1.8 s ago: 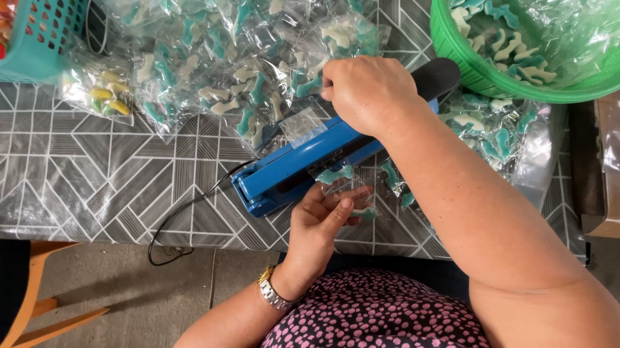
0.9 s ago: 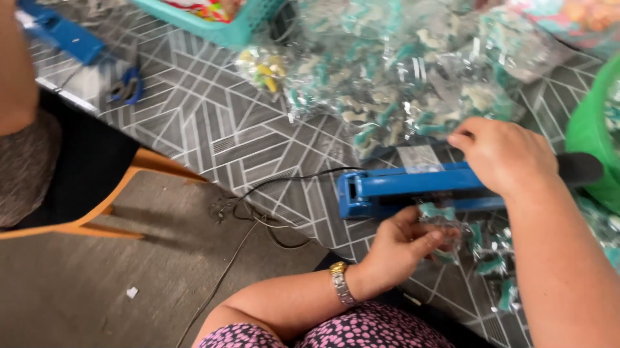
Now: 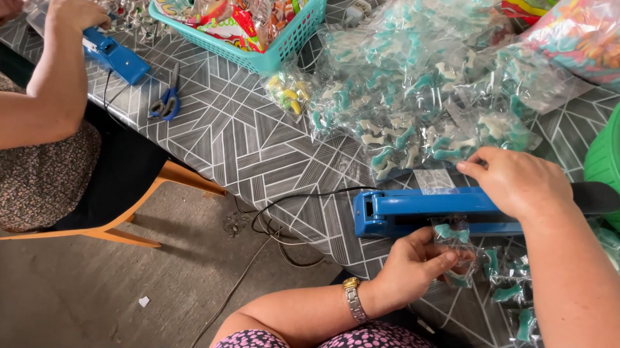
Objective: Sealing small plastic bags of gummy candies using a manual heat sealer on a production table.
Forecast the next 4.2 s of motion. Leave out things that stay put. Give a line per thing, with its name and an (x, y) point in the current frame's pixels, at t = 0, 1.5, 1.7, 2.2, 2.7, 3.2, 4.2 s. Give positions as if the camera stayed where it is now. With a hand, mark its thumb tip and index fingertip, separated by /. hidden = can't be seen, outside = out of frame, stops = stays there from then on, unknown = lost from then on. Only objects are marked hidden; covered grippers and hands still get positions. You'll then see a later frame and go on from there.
clear plastic sleeve of teal gummies: (452, 240) (451, 233) (451, 233) (438, 230) (438, 231) (452, 235) (469, 256)
left hand: (454, 253)/(447, 244) (452, 251)/(445, 243) (450, 251)/(427, 248) (446, 247)/(450, 237) (445, 247)/(450, 237) (452, 246)/(456, 218) (474, 278)/(476, 242)
right hand: (459, 161)/(479, 167) (460, 242)/(474, 208) (450, 256)/(468, 206) (434, 255)/(428, 206) (435, 256)/(425, 205) (499, 241)/(500, 202) (468, 264)/(467, 262)

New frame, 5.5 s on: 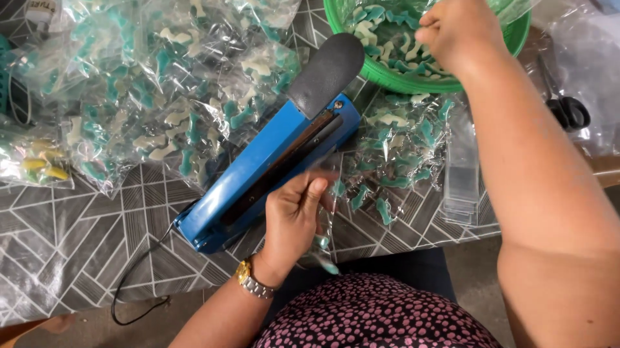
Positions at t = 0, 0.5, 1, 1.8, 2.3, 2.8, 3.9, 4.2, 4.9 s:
clear plastic sleeve of teal gummies: (327, 217) (323, 212) (340, 208) (326, 211) (324, 217) (337, 213) (313, 218) (317, 222) (284, 195)
teal gummy candy: hidden (426, 55) (372, 139) (330, 184) (327, 201) (323, 206) (316, 233) (309, 211) (277, 187)
left hand: (322, 183)/(336, 179) (314, 183)/(329, 184) (331, 195)/(335, 216) (318, 195)/(328, 217) (330, 209)/(325, 161) (337, 212)/(334, 200) (289, 222)/(302, 225) (334, 222)/(330, 223) (288, 202)/(304, 205)
right hand: (421, 34)/(425, 23) (444, 54)/(433, 54) (379, 138)/(365, 125) (337, 168)/(339, 160) (325, 188)/(321, 187) (331, 200)/(322, 159) (321, 205)/(321, 207) (310, 188)/(311, 174) (274, 233)/(266, 166)

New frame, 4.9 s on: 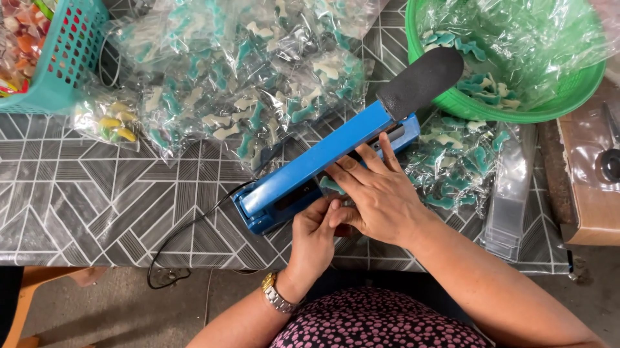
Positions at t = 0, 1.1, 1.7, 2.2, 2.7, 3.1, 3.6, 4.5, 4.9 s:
clear plastic sleeve of teal gummies: (337, 193) (333, 193) (330, 196) (327, 199) (348, 207) (345, 206) (348, 205) (355, 215) (353, 214)
left hand: (338, 201)/(352, 207) (361, 199)/(368, 207) (349, 204)/(356, 205) (334, 197)/(350, 206) (339, 203)/(359, 211) (336, 202)/(357, 194) (337, 201)/(353, 211) (363, 235)/(362, 202) (364, 234)/(357, 194)
right hand: (325, 227)/(326, 163) (329, 241)/(320, 173) (323, 251)/(305, 181) (328, 252)/(311, 177) (323, 136)/(348, 84) (332, 80)/(367, 71) (332, 86)/(360, 78) (336, 91)/(372, 108) (365, 89)/(368, 109)

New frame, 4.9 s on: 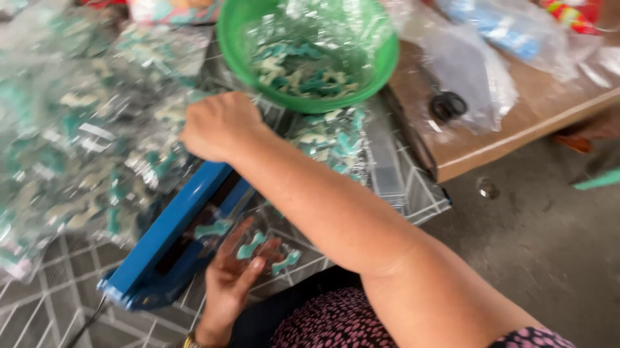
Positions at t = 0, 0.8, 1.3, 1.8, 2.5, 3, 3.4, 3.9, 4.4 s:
clear plastic sleeve of teal gummies: (248, 245) (241, 250) (244, 248) (241, 248) (243, 247) (224, 242) (210, 227) (238, 249) (223, 253)
right hand: (200, 126)/(211, 144) (184, 128)/(221, 136) (196, 121)/(216, 134) (193, 128)/(211, 137) (131, 90)/(126, 83) (203, 275)/(189, 203) (177, 303)/(173, 233) (194, 205)/(177, 189) (185, 226)/(188, 225)

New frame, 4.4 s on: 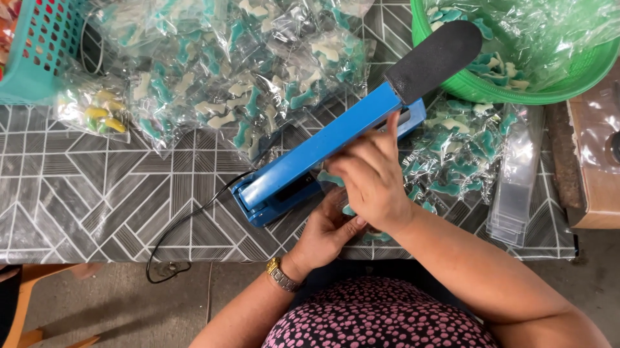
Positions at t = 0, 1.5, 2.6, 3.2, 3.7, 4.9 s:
clear plastic sleeve of teal gummies: (347, 205) (398, 218) (437, 136) (439, 142) stops
teal gummy candy: (329, 178) (432, 193) (474, 126) hidden hidden hidden
left hand: (365, 221)/(362, 193) (369, 240)/(367, 234) (375, 238)/(368, 183) (373, 245)/(376, 221) stops
right hand: (328, 166)/(328, 166) (449, 168)/(449, 167) (505, 114)/(512, 107) (469, 162)/(486, 138) (514, 206)/(509, 207) (521, 176)/(525, 162)

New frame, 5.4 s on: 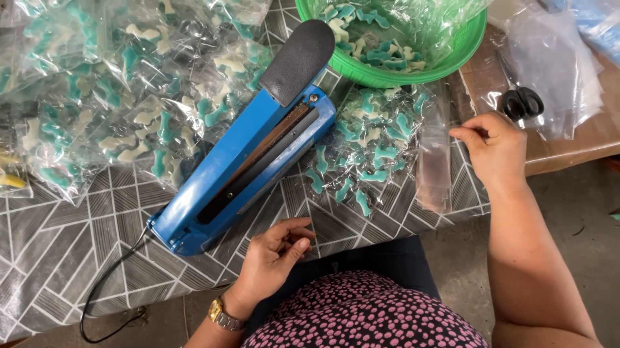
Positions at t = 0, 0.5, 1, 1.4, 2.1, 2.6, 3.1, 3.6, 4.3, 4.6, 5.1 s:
empty clear plastic sleeve: (435, 155) (434, 152) (438, 143) (469, 102) (464, 117) (476, 118) (489, 169) (333, 207) (294, 242) (292, 238) (305, 235)
left hand: (306, 243)/(309, 220) (305, 243)/(308, 221) (306, 242)/(308, 220) (306, 243)/(309, 222) (312, 243)/(313, 224) (452, 200)/(454, 154) (439, 184)/(444, 128) (326, 219)/(329, 197) (294, 216)/(296, 223) (287, 220)/(293, 227) (300, 221)/(307, 216)
right hand: (451, 129)/(463, 129) (453, 140)/(451, 140) (468, 138)/(463, 128) (534, 68)/(547, 63) (499, 101)/(509, 109) (547, 97)/(546, 102) (527, 152)/(539, 147) (338, 194)/(337, 178) (305, 208)/(313, 206) (389, 33)/(383, 22) (408, 71)/(381, 47)

